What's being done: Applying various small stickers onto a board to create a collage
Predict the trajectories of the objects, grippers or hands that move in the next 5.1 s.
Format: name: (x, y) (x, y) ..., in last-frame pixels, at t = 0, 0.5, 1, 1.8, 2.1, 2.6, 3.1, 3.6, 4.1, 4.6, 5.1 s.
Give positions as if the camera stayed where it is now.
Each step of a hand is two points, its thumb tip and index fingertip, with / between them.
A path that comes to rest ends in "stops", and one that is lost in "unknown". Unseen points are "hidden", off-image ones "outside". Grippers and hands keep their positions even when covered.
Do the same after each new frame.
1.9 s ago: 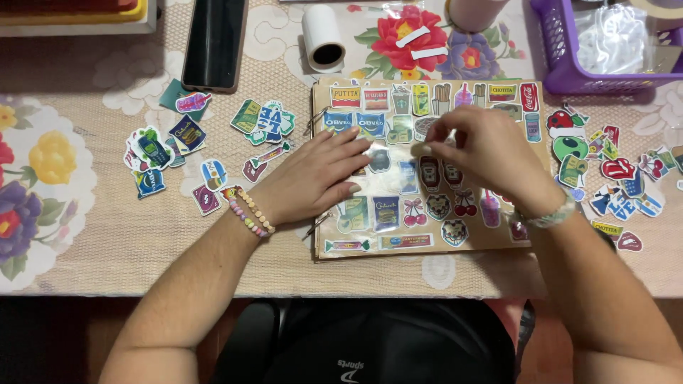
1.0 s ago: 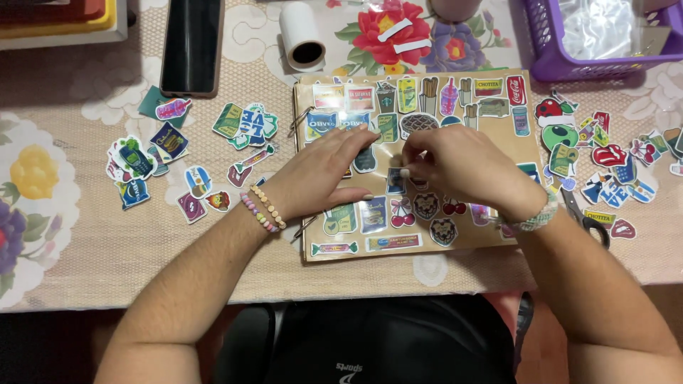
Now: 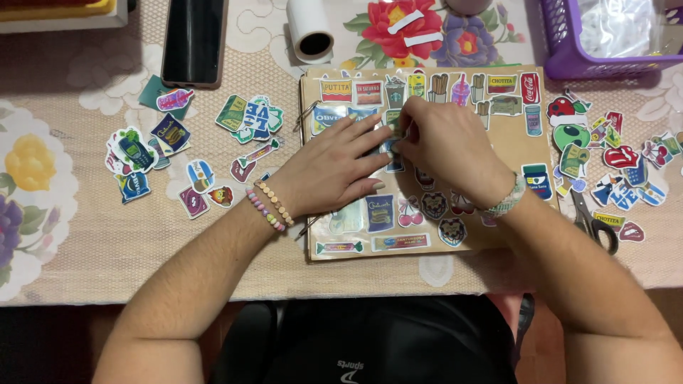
ketchup bottle sticker: (424, 176) (426, 169) (431, 173) (432, 171) (419, 154) (415, 149) (414, 153) stops
left hand: (385, 188)/(392, 159) (382, 205)/(397, 170) (381, 217)/(398, 170) (381, 218)/(398, 169) (380, 212)/(395, 170) (380, 211)/(396, 168) (380, 212)/(395, 170) (406, 180)/(418, 140) (407, 198)/(416, 103) stops
right hand: (405, 149)/(409, 129) (437, 177)/(435, 147) (442, 160)/(439, 159) (436, 168)/(425, 163) (426, 149)/(415, 134) (428, 147)/(413, 116) (421, 147)/(428, 109) (463, 165)/(456, 144) (422, 148)/(425, 137) (420, 153)/(428, 125) (419, 155)/(428, 125)

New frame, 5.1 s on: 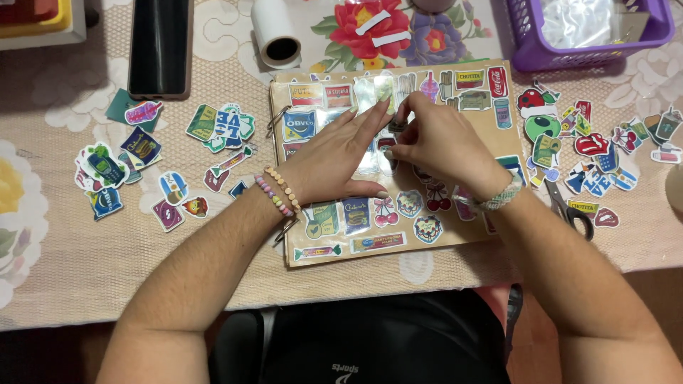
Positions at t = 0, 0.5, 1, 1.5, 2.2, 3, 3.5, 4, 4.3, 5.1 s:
ketchup bottle sticker: (422, 166) (422, 166) (422, 165) (418, 162) (408, 156) hidden hidden hidden hidden hidden
blue and white packet sticker: (458, 158) (458, 158) (458, 158) (458, 158) (458, 158) (458, 158) (463, 164) (436, 155) stops
left hand: (383, 196)/(383, 101) (388, 195)/(382, 160) (387, 168)/(396, 154) (385, 168)/(397, 155) (386, 167)/(398, 153) (403, 179)/(409, 161) (430, 172)/(448, 121) (406, 181)/(412, 156) (412, 190)/(414, 163) (417, 197)/(424, 160)
right hand: (393, 154)/(401, 123) (425, 148)/(430, 126) (434, 163)/(435, 148) (431, 153)/(430, 151) (414, 146)/(422, 142) (466, 167)/(466, 137) (469, 154)/(472, 152) (445, 148)/(444, 141) (436, 142)/(436, 137) (436, 143)/(445, 124)

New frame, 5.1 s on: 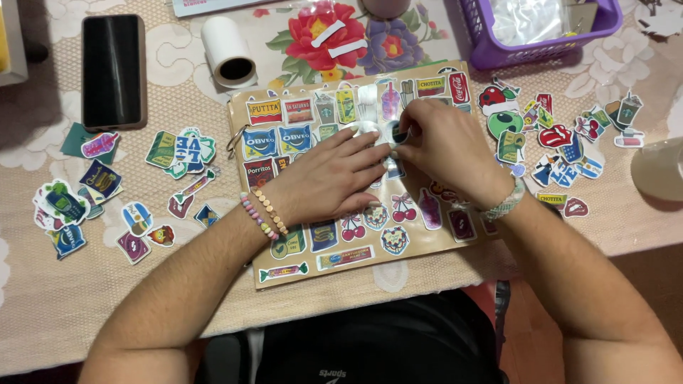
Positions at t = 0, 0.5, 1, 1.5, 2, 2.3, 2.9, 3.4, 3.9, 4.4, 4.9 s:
Bubbaloo logo sticker: (447, 193) (447, 193) (444, 189) (448, 198) (447, 129) (440, 128) stops
blue jar sticker with green lid: (476, 178) (476, 178) (476, 178) (476, 178) (476, 178) (476, 178) (476, 178) (476, 178) (481, 181) (486, 171) (419, 156)
left hand: (381, 208)/(387, 169) (404, 203)/(400, 171) (438, 223)/(454, 153) (437, 210)/(453, 138) (399, 187)/(409, 139) (397, 191)/(406, 140) (409, 179)/(423, 120) (436, 199)/(458, 127) (450, 216)/(476, 137) (439, 117)/(462, 41) (385, 206)/(387, 163)
right hand: (398, 150)/(405, 130) (468, 196)/(468, 184) (452, 197)/(460, 181) (464, 195)/(466, 187) (450, 121)/(453, 122) (438, 122)/(445, 120) (459, 98)/(481, 93) (475, 195)/(479, 165) (481, 171)/(486, 172) (492, 162)/(494, 150) (424, 149)/(426, 125)

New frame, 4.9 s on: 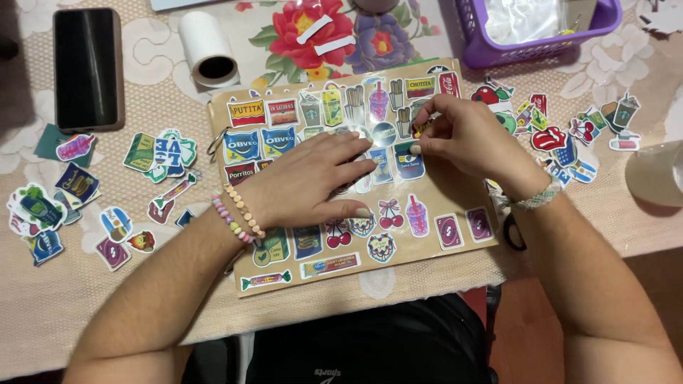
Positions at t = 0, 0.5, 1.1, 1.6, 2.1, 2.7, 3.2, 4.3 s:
green yerba mate sticker: (271, 247) (271, 247) (271, 247) (271, 247) (271, 247) (264, 248) (285, 240) (448, 149)
left hand: (370, 214)/(374, 168) (384, 223)/(384, 163) (397, 205)/(406, 169) (223, 285)/(237, 166) (268, 277)/(231, 196) (269, 275)/(225, 196) (270, 285)/(224, 197) (220, 281)/(205, 185)
right hand: (414, 153)/(417, 128) (415, 150)/(414, 126) (488, 171)/(502, 161) (378, 234)/(383, 222) (275, 238)/(287, 224) (274, 228)/(281, 226) (290, 233)/(300, 228) (452, 132)/(453, 129)

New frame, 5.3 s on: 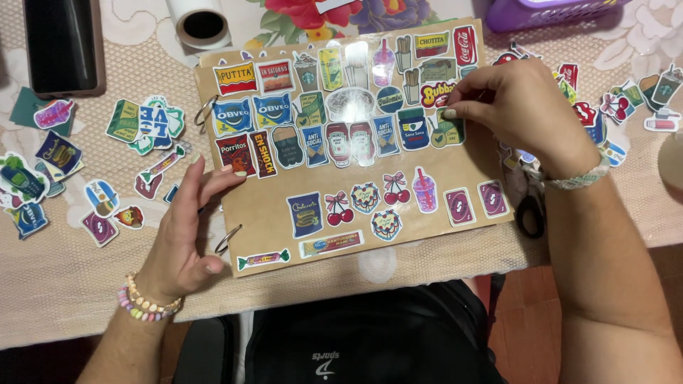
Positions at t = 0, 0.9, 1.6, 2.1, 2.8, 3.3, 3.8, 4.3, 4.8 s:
pink drink cup sticker: (425, 191) (425, 191) (425, 191) (425, 191) (421, 197) (423, 203) (498, 137) (474, 127) (472, 128)
left hand: (216, 267)/(200, 161) (311, 262)/(294, 163) (287, 239)/(240, 136) (258, 186)/(235, 113) (394, 226)/(430, 141) (392, 226)/(423, 142) stops
right hand: (447, 112)/(453, 103) (313, 223)/(318, 197) (434, 123)/(441, 119) (482, 192)/(478, 180) (419, 190)/(434, 186) (437, 194)/(439, 196) (506, 127)/(510, 130) (476, 119)/(490, 122) (474, 125)/(500, 105)

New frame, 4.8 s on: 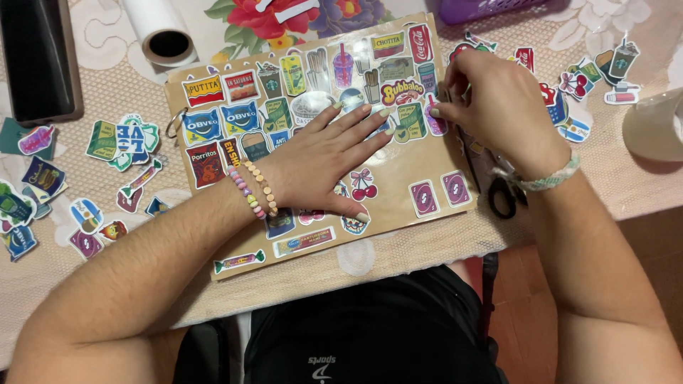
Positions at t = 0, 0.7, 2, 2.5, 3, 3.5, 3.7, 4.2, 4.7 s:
dark blue snack bag sticker: (280, 222) (280, 222) (264, 223) (199, 206) (197, 204) (196, 207) (196, 207) (197, 205) (199, 212)
left hand: (368, 219)/(389, 135) (365, 205)/(379, 103) (237, 248)/(205, 147) (219, 248)/(153, 127) (227, 246)/(170, 144) (227, 244)/(174, 145) (227, 246)/(176, 147) (225, 245)/(187, 146) (224, 245)/(218, 212)
right hand: (436, 113)/(457, 90) (458, 107)/(456, 87) (276, 206)/(285, 201) (226, 188)/(227, 187) (214, 190)/(214, 182) (212, 196)/(210, 181) (213, 192)/(204, 178) (217, 191)/(216, 147) (332, 189)/(328, 181)

